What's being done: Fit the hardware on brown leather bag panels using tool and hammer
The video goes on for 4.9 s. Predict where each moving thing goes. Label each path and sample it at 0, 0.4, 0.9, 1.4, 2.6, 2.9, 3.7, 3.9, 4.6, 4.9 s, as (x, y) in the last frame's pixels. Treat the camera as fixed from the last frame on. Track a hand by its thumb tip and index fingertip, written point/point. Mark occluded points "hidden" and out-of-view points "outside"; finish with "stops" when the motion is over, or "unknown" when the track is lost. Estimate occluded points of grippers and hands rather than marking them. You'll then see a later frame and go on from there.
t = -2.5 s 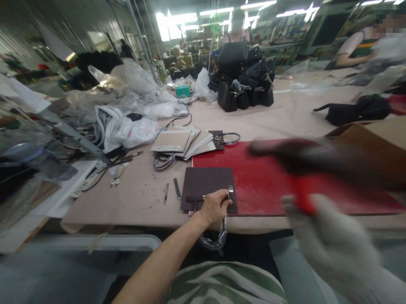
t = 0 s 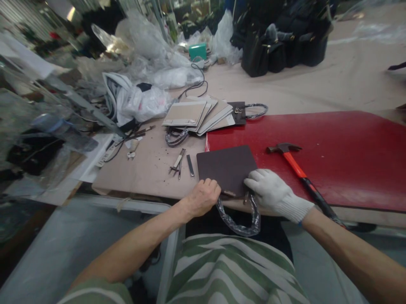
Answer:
brown leather bag panel with handle: (228, 172) (227, 172) (234, 171) (235, 170) (234, 173) (234, 172) (239, 174) stops
flat dark steel chisel: (190, 165) (190, 165) (190, 165) (190, 165) (190, 161) (193, 164) (224, 174) (223, 175) stops
left hand: (212, 194)/(214, 194) (204, 195)/(217, 194) (214, 196)/(218, 181) (184, 170)/(187, 169) (195, 165)/(190, 167) (193, 169)/(192, 170) (231, 179)/(225, 176) (229, 180)/(226, 174) (228, 180)/(225, 177) (229, 178)/(223, 176)
right hand: (253, 186)/(248, 185) (257, 188)/(248, 191) (247, 194)/(248, 181) (246, 190)/(248, 178) (252, 195)/(248, 181) (255, 196)/(257, 182) (250, 212)/(244, 207) (239, 210)/(231, 208) (234, 194)/(229, 199) (234, 197)/(229, 199)

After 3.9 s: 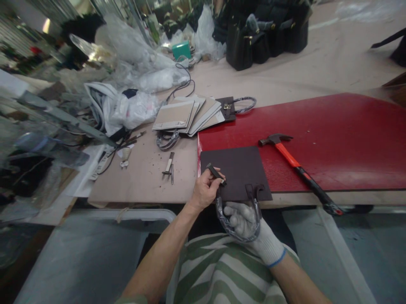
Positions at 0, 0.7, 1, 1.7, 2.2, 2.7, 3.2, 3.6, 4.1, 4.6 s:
left hand: (223, 178)/(220, 172) (222, 178)/(219, 175) (222, 177)/(216, 175) (221, 181)/(215, 179) (221, 182)/(216, 180) (222, 184)/(219, 181) (224, 180)/(226, 178) (225, 181)/(227, 179) (224, 178)/(226, 177) (221, 179)/(223, 178)
right hand: (236, 208)/(229, 206) (229, 192)/(226, 198) (230, 195)/(226, 197) (228, 196)/(225, 201) (228, 197)/(225, 214) (229, 199)/(227, 215) (222, 188)/(220, 200) (225, 189)/(221, 203) (232, 185)/(221, 196) (227, 191)/(224, 201)

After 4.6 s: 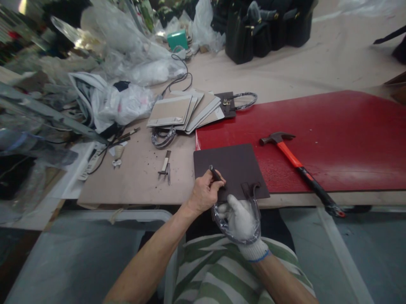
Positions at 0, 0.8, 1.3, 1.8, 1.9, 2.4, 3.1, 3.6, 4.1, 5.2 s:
claw hammer with orange handle: (298, 165) (298, 165) (298, 165) (298, 165) (298, 165) (298, 165) (298, 165) (311, 153) (319, 157) (295, 179)
flat dark steel chisel: (216, 175) (212, 179) (210, 181) (214, 180) (215, 180) (219, 177) (226, 178) (228, 179) (227, 177) (230, 176)
left hand: (222, 180)/(223, 180) (218, 185)/(218, 182) (219, 185)/(215, 182) (224, 185)/(220, 181) (224, 185)/(221, 181) (224, 182)/(225, 179) (229, 184)/(230, 181) stops
right hand: (228, 193)/(224, 203) (229, 197)/(226, 218) (229, 197)/(226, 219) unknown

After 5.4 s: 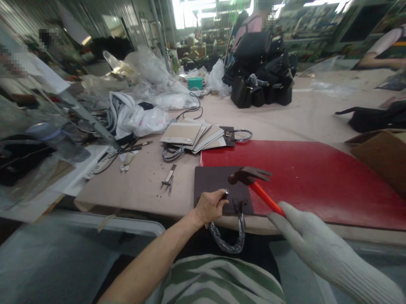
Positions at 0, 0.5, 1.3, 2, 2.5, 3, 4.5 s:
claw hammer with orange handle: (271, 203) (241, 190) (243, 192) (243, 191) (243, 191) (243, 191) (255, 216)
flat dark steel chisel: (226, 195) (219, 193) (212, 193) (210, 192) (214, 194) (218, 196) (220, 197)
left hand: (225, 201)/(226, 198) (222, 197)/(224, 196) (215, 196)/(216, 195) (214, 196)/(215, 194) (217, 197)/(220, 196) (219, 199)/(222, 197) (219, 201)/(223, 198)
right hand: (266, 213)/(270, 221) (236, 197)/(241, 199) (237, 197)/(242, 200) (237, 197)/(241, 202) (237, 197)/(241, 202) (237, 197)/(242, 201) (267, 223)/(270, 230)

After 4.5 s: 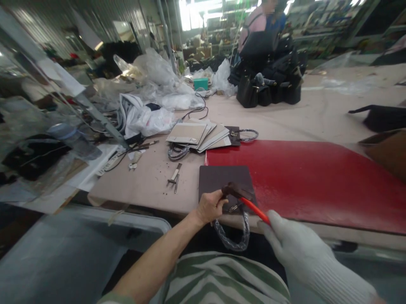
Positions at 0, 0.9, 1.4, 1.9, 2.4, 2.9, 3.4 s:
claw hammer with orange handle: (260, 214) (249, 184) (250, 186) stops
flat dark steel chisel: (225, 195) (193, 174) (189, 178) stops
thin metal hole punch: (176, 184) (176, 184) (181, 181) (187, 179) (193, 175) (220, 190) (223, 192)
left hand: (224, 200)/(228, 196) (200, 177)/(199, 177) (182, 176)/(184, 175) (178, 178)/(177, 179) (200, 175)/(195, 171) (228, 187)/(220, 186) (226, 193)/(227, 192)
right hand: (272, 222)/(276, 230) (242, 194)/(251, 196) unknown

